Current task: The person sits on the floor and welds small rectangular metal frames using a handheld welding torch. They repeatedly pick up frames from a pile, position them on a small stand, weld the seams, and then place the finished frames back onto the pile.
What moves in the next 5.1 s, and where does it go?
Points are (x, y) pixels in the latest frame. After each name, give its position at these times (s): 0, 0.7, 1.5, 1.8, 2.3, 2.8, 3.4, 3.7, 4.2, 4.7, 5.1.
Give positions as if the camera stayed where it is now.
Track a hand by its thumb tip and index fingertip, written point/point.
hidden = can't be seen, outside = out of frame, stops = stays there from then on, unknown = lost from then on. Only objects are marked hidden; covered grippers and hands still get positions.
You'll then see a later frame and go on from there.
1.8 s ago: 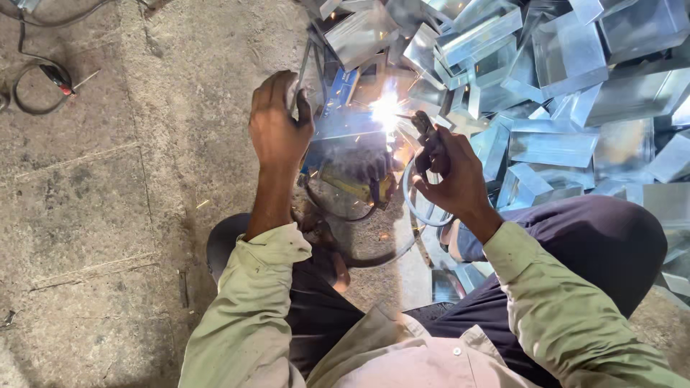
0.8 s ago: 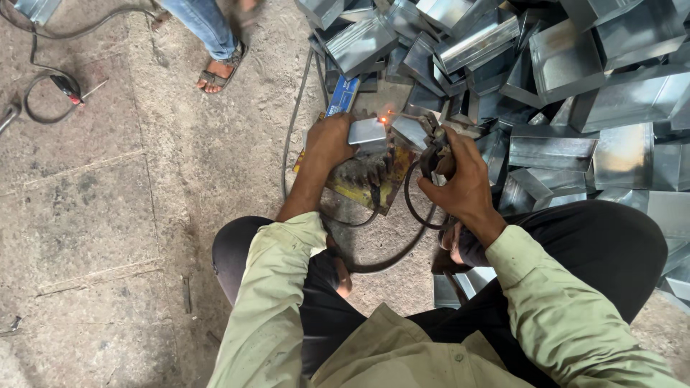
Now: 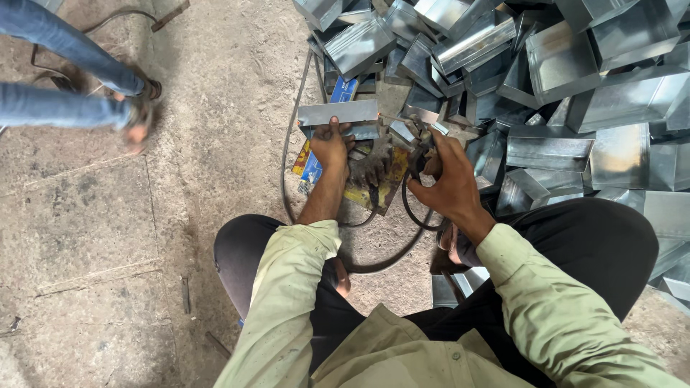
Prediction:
welding electrode holder: (427, 151) (425, 153) (438, 138) (440, 135) (437, 141) (425, 149) (424, 148) (425, 143) (428, 151) (436, 137) (433, 142)
small rectangular metal frame: (339, 116) (341, 119) (341, 121) (345, 135) (355, 126) (360, 140) (347, 133) (347, 133) (355, 132) (362, 130) (341, 106)
left hand: (335, 119)/(337, 124) (338, 119)/(341, 123) (337, 119)/(337, 120) (350, 123)/(351, 124) (344, 134)/(350, 117) (340, 118)/(343, 97) (304, 87)/(303, 70) (291, 82)/(289, 64) (281, 79)/(276, 59) (364, 147)/(346, 103) (338, 110)/(330, 104)
right hand: (409, 180)/(429, 126) (417, 168)/(414, 145) (418, 167)/(448, 115) (418, 167)/(447, 114) (417, 169)/(444, 118) (407, 173)/(431, 125) (408, 174)/(431, 122) (416, 167)/(417, 124) (418, 162)/(425, 136) (416, 164)/(446, 110) (414, 167)/(441, 116)

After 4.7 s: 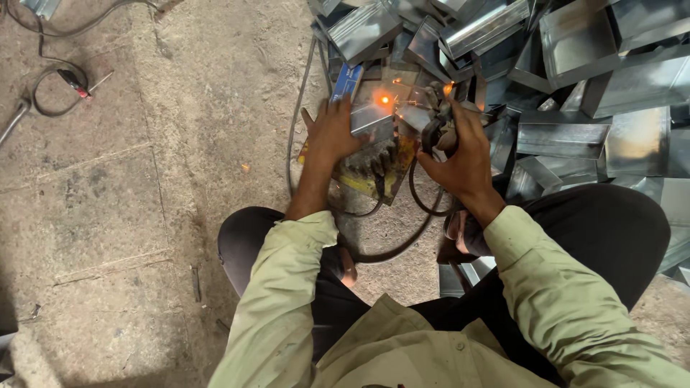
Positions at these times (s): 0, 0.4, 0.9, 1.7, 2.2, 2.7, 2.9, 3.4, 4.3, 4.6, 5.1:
welding electrode holder: (440, 124) (438, 129) (433, 136) (431, 132) (452, 121) (459, 118) (457, 115) (505, 96) (538, 102) (534, 89) (487, 100)
small rectangular metal frame: (363, 119) (342, 93) (351, 106) (347, 102) (352, 108) (334, 121) (324, 116) outside hidden hidden hidden
small rectangular metal frame: (325, 5) (325, 5) (325, 5) (325, 5) (325, 5) (325, 5) (325, 5) (325, 5) outside outside (364, 127)
left hand: (367, 135)/(347, 90) (339, 98)/(331, 91) (346, 106)/(347, 109) (348, 106)/(351, 110) (347, 111)/(344, 107) (324, 112)/(324, 111) (313, 98)/(314, 100) outside (340, 37)/(339, 22) (330, 23)/(327, 6) (328, 133)/(333, 108)
right hand: (420, 152)/(450, 94) (418, 156)/(445, 102) (421, 165)/(438, 116) (420, 166)/(437, 118) (431, 155)/(461, 103) (434, 149)/(469, 98) (432, 148)/(468, 101) (470, 121)/(509, 87) (524, 114)/(529, 96) (517, 100)/(522, 85) (466, 114)/(485, 85)

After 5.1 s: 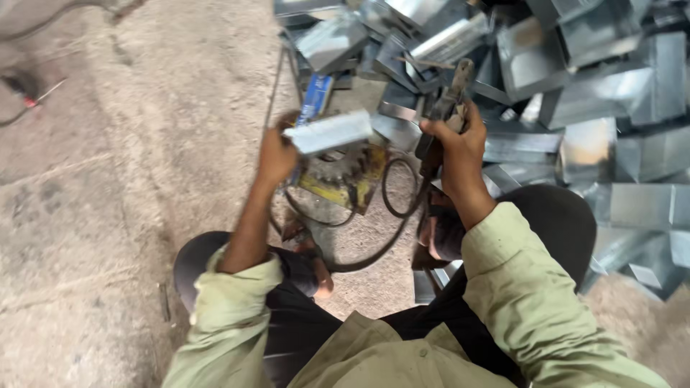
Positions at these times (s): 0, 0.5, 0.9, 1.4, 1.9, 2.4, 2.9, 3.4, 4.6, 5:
welding electrode holder: (447, 108) (414, 124) (402, 130) (401, 130) (402, 129) (402, 128) (407, 129) (414, 126) (401, 141) (399, 139)
small rectangular metal frame: (330, 133) (331, 119) (335, 125) (334, 126) (333, 127) (333, 119) (336, 120) (339, 122) (317, 110) (318, 109)
left hand: (295, 138)/(300, 112) (295, 129)/(304, 101) (315, 143)/(316, 106) (321, 132)/(313, 87) (303, 119)/(300, 88) (302, 119)/(300, 92) (299, 111)/(292, 80) (339, 144)/(317, 91) (313, 107)/(319, 115) (314, 108)/(320, 114)
right hand: (427, 122)/(445, 92) (390, 153)/(430, 108) (382, 159)/(414, 118) (381, 157)/(412, 116) (384, 156)/(412, 118) (380, 159)/(402, 120) (382, 158)/(403, 118) (390, 150)/(428, 113) (382, 165)/(407, 122) (382, 166)/(406, 125)

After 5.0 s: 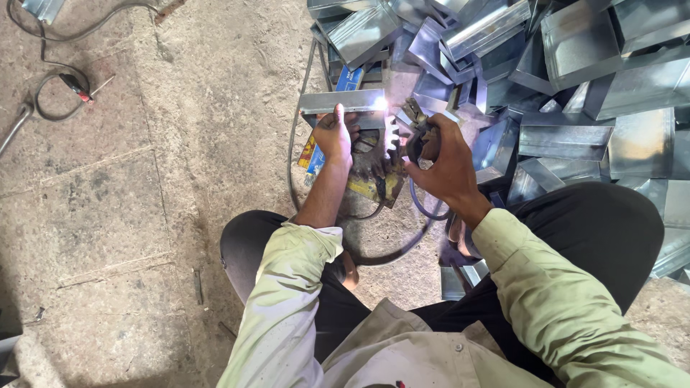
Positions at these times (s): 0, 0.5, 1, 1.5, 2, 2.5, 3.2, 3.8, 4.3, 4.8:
welding electrode holder: (424, 133) (424, 133) (429, 125) (431, 127) (425, 132) (423, 131) (440, 128) (439, 124) (426, 141) (427, 147)
small rectangular metal frame: (343, 108) (342, 109) (340, 112) (342, 113) (353, 124) (351, 129) (351, 129) (348, 85) (349, 115) (351, 114)
left hand: (339, 106)/(345, 113) (341, 106)/(346, 114) (338, 107)/(341, 107) (344, 126)/(350, 111) (342, 119)/(350, 95) (308, 79)/(310, 58) (276, 59)/(263, 40) (353, 107)/(335, 93) (346, 113)/(346, 118) (344, 113)/(350, 120)
right hand: (407, 160)/(431, 118) (411, 148)/(429, 120) (408, 156)/(438, 115) (410, 153)/(441, 113) (406, 159)/(432, 117) (405, 159)/(431, 117) (415, 147)/(449, 108) (415, 149)/(453, 111) (404, 164)/(433, 125) (416, 168)/(436, 127)

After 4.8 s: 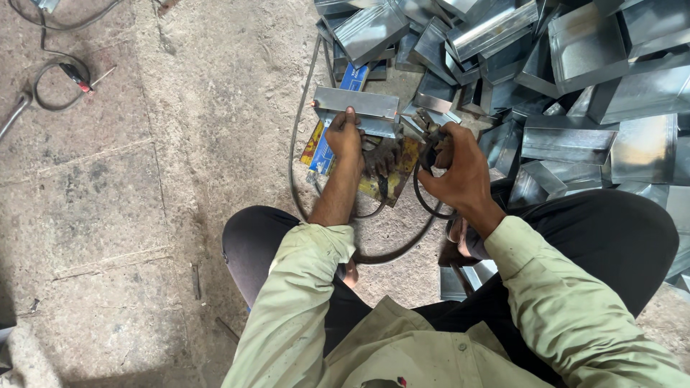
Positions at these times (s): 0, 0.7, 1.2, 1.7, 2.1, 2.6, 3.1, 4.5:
welding electrode holder: (434, 145) (433, 143) (449, 132) (461, 124) (471, 121) (585, 96) (592, 88) (477, 112)
small rectangular metal frame: (357, 110) (354, 111) (358, 110) (338, 122) (313, 91) hidden hidden hidden
small rectangular metal frame: (346, 4) (346, 4) (346, 4) (346, 4) (346, 4) (346, 4) outside (387, 117)
left hand: (350, 109)/(355, 116) (350, 105)/(354, 108) (350, 108)/(354, 110) (334, 110)/(336, 114) (294, 52)/(292, 56) (415, 77)/(410, 47) (368, 48)/outside (370, 134)/(376, 98)
right hand: (422, 167)/(444, 125) (424, 159)/(442, 124) (428, 157)/(459, 116) (435, 153)/(477, 111) (443, 145)/(488, 106) (577, 92)/(622, 83) (588, 97)/(611, 83) (447, 136)/(489, 94)

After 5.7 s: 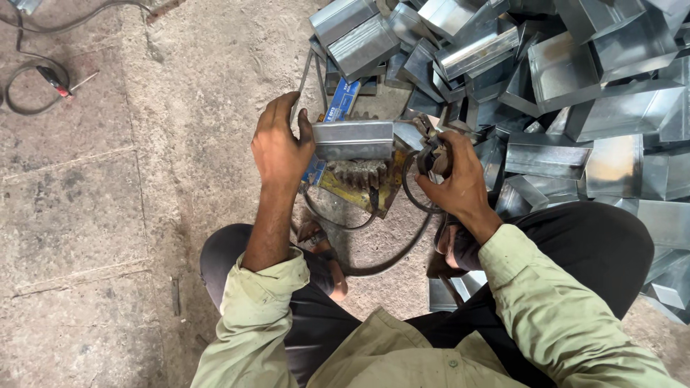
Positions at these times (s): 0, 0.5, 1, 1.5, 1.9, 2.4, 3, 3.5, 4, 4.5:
welding electrode holder: (433, 149) (429, 151) (428, 152) (428, 151) (447, 145) (446, 146) (427, 151) stops
small rectangular metal frame: (353, 140) (352, 140) (354, 140) (354, 142) (355, 141) (361, 110) (355, 120) stops
left hand: (299, 112)/(294, 93) (301, 116)/(295, 96) (303, 117)/(298, 98) (305, 117)/(301, 99) (302, 109)/(290, 87) (357, 133)/(339, 104) (350, 120)/(347, 126) stops
right hand: (419, 175)/(440, 133) (415, 176)/(435, 135) (416, 176)/(435, 136) (416, 170)/(432, 143) (423, 167)/(454, 128) (423, 171)/(454, 130) (413, 175)/(434, 136) stops

